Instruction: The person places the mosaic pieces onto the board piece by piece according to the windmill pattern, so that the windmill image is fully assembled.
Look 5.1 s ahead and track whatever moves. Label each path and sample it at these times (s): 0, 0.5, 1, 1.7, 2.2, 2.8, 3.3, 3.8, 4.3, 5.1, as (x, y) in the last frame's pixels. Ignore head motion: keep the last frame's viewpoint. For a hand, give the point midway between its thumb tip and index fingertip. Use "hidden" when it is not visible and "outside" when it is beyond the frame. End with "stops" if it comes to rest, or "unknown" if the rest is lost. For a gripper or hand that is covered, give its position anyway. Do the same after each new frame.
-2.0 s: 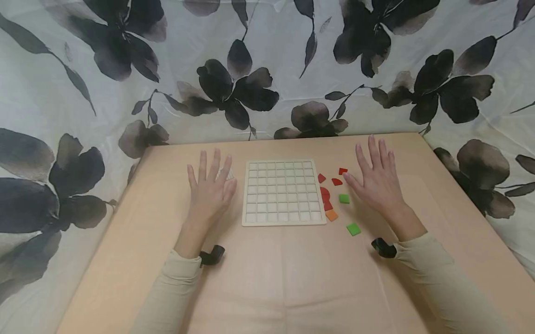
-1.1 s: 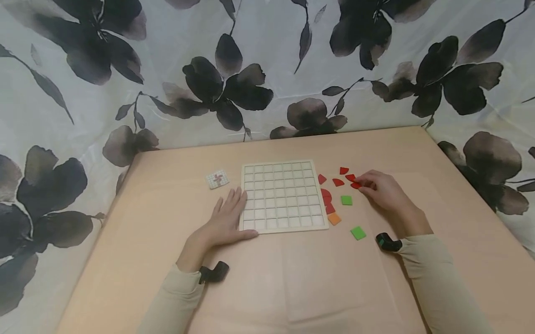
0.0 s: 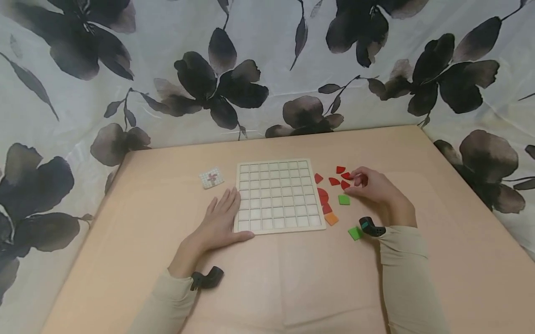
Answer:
red quarter-circle tile: (345, 185) (345, 188) (344, 186) (340, 178) (301, 167) (275, 175) stops
right hand: (346, 186) (345, 188) (346, 188) (342, 180) (303, 168) (276, 174) (275, 174) (289, 166) (346, 172) (344, 180)

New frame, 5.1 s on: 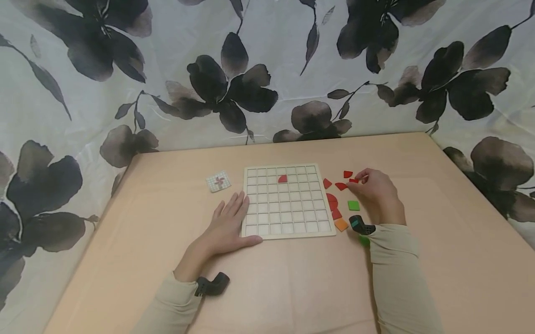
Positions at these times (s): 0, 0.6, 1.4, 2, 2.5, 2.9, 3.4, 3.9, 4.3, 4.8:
red quarter-circle tile: (354, 181) (355, 181) (287, 183) (284, 185) stops
red quarter-circle tile: (348, 174) (348, 174) (348, 174) (348, 174) (348, 174) (348, 174) (349, 174) (346, 173) (344, 169) (294, 185)
right hand: (353, 185) (349, 184) (285, 184) (284, 185) (284, 185) (336, 169) (345, 176) (348, 173) (341, 171) (293, 185)

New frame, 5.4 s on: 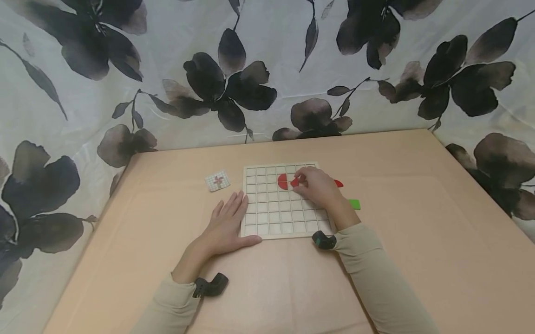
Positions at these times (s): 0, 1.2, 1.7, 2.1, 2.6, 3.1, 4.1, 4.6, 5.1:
right hand: (293, 184) (292, 182) (290, 182) (292, 186) (294, 178) (294, 183) (299, 181) (338, 178) (335, 184)

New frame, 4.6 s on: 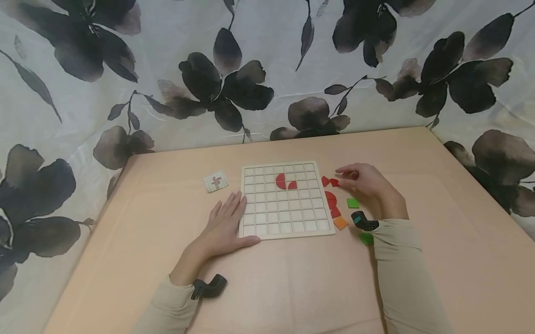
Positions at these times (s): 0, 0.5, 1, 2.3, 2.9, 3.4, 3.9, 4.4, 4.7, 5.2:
red quarter-circle tile: (334, 182) (335, 182) (324, 173) (302, 184) stops
red quarter-circle tile: (330, 197) (330, 197) (330, 197) (330, 197) (330, 197) (330, 197) (330, 196) (329, 192) (332, 185) (331, 183)
right hand: (336, 178) (333, 183) (321, 176) (299, 185) (302, 183) (330, 187) (328, 195) (327, 195) (330, 190) (327, 186)

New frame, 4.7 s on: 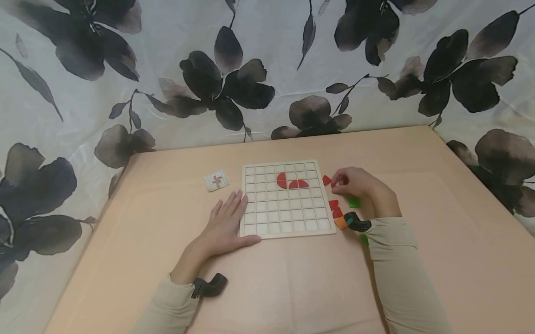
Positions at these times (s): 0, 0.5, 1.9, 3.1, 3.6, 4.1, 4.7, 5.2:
red quarter-circle tile: (334, 185) (333, 183) (272, 193) stops
right hand: (331, 190) (328, 185) (268, 192) (270, 188) (268, 189) (269, 189) (269, 193) (269, 195)

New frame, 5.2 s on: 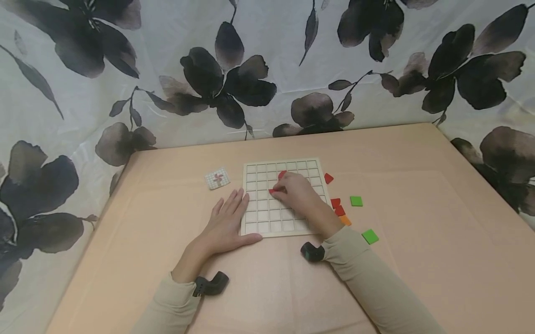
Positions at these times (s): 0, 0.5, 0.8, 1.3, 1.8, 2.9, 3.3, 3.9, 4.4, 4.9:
red quarter-circle tile: (329, 178) (329, 178) (329, 178) (329, 178) (330, 182) (302, 169) (283, 186) (283, 191) stops
right hand: (271, 194) (273, 194) (291, 181) (329, 178) (330, 183) (294, 175) (279, 187) (281, 190) stops

